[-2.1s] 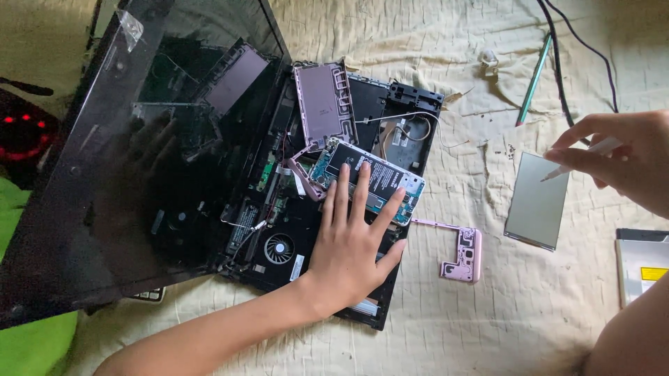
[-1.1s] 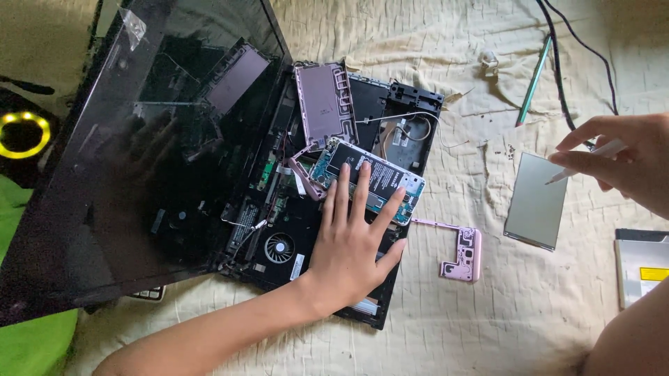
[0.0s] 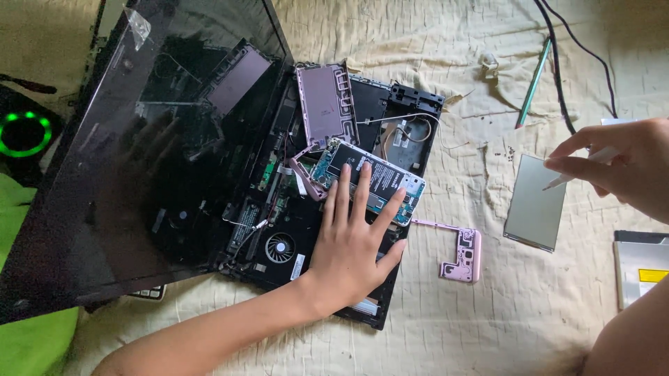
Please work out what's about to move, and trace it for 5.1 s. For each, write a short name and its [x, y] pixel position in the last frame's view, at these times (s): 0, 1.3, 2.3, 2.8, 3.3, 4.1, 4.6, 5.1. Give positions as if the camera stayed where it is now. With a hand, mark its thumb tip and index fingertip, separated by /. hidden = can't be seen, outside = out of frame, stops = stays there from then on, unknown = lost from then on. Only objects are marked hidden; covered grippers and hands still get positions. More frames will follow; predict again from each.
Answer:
small white screwdriver: [585, 165] [584, 165] [581, 165] [581, 166] [523, 140] [451, 165] hidden hidden
right hand: [561, 169]/[557, 163] [560, 171]/[557, 170] [557, 173]/[556, 173] [558, 174]/[554, 174] [511, 134]/[499, 120] [437, 164]/[431, 154] [387, 168]/[383, 162] [333, 161]/[331, 154]

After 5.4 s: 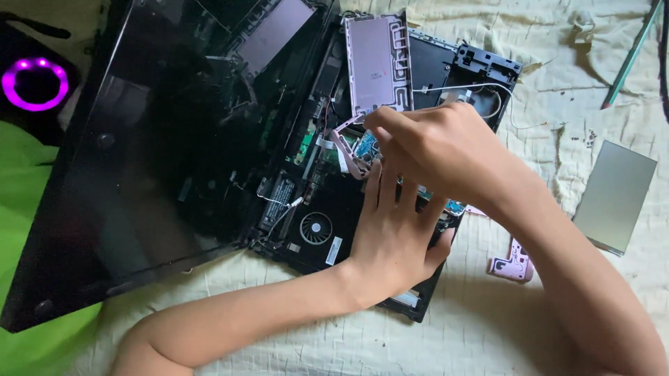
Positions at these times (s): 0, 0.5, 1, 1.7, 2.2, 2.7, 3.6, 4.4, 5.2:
right hand: [385, 134]/[384, 127] [381, 138]/[380, 129] [380, 140]/[384, 132] [380, 140]/[386, 134] [386, 141]/[366, 118] [374, 139]/[360, 116] [398, 157]/[374, 119] [390, 148]/[360, 117] [390, 148]/[367, 125]

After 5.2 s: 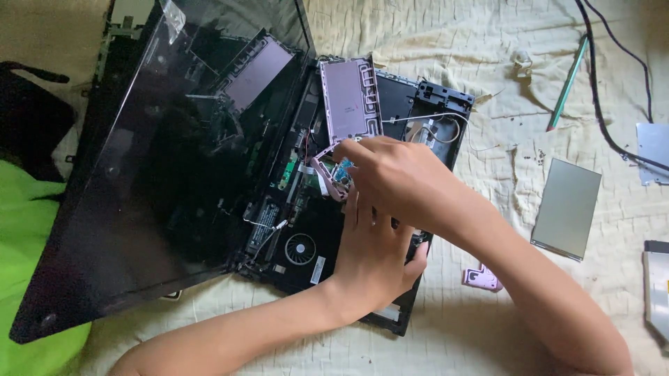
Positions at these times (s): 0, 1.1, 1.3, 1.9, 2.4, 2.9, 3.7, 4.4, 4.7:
small white screwdriver: hidden hidden hidden [405, 149] [601, 149] [582, 181] [576, 176] [568, 175] [544, 182]
opened smartphone with black battery and blue circuit board: [382, 188] [382, 187] [385, 190] [397, 193] stops
right hand: [364, 175]/[343, 155] [370, 173]/[345, 154] [361, 174]/[350, 159] [386, 161]/[384, 154] [592, 146]/[580, 132] [559, 179]/[559, 168] [564, 174]/[564, 172] [556, 171]/[550, 159] [531, 179]/[526, 150]

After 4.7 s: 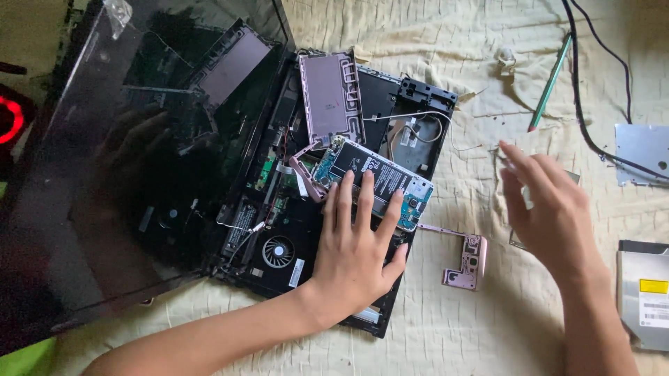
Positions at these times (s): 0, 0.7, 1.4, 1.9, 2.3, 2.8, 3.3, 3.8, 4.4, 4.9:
small white screwdriver: [520, 175] [467, 190] [452, 188] [458, 182] [456, 184] [459, 187] [453, 190] hidden hidden [454, 185]
left hand: [405, 245]/[398, 190] [389, 229]/[394, 160] [391, 228]/[397, 159] [405, 222]/[397, 157] [401, 222]/[398, 158] [387, 218]/[393, 190] [382, 216]/[382, 197] [355, 191]/[364, 159] [335, 184]/[352, 143] [359, 191]/[365, 142]
right hand: [507, 172]/[502, 142] [418, 225]/[438, 172] [410, 228]/[423, 191] [417, 229]/[431, 191] [419, 228]/[427, 191] [417, 230]/[428, 191] [411, 232]/[442, 169] [402, 228]/[419, 166] [414, 221]/[421, 180] [412, 223]/[439, 151]

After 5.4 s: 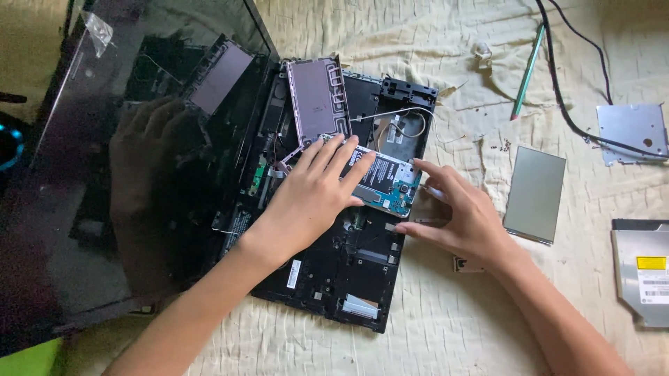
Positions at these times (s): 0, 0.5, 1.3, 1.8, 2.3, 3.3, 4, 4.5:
small white screwdriver: [435, 192] [434, 186] [441, 189] [458, 217] [464, 218] [478, 220] [464, 230] [470, 226]
opened smartphone with black battery and blue circuit board: [366, 178] [364, 176] [371, 174] [366, 173] [375, 182] [402, 185] [388, 197] [391, 200]
left hand: [359, 198]/[367, 150] [357, 197]/[364, 153] [353, 172]/[372, 163] [358, 166]/[369, 170] [368, 170]/[372, 179] [366, 173]/[373, 188] [392, 197]/[396, 204] [389, 199]/[389, 210]
right hand: [400, 232]/[413, 163] [396, 225]/[415, 161] [401, 214]/[418, 164] [419, 197]/[425, 171] [438, 194]/[415, 188] [461, 186]/[447, 187] [461, 199]/[431, 201] [460, 193]/[436, 198]

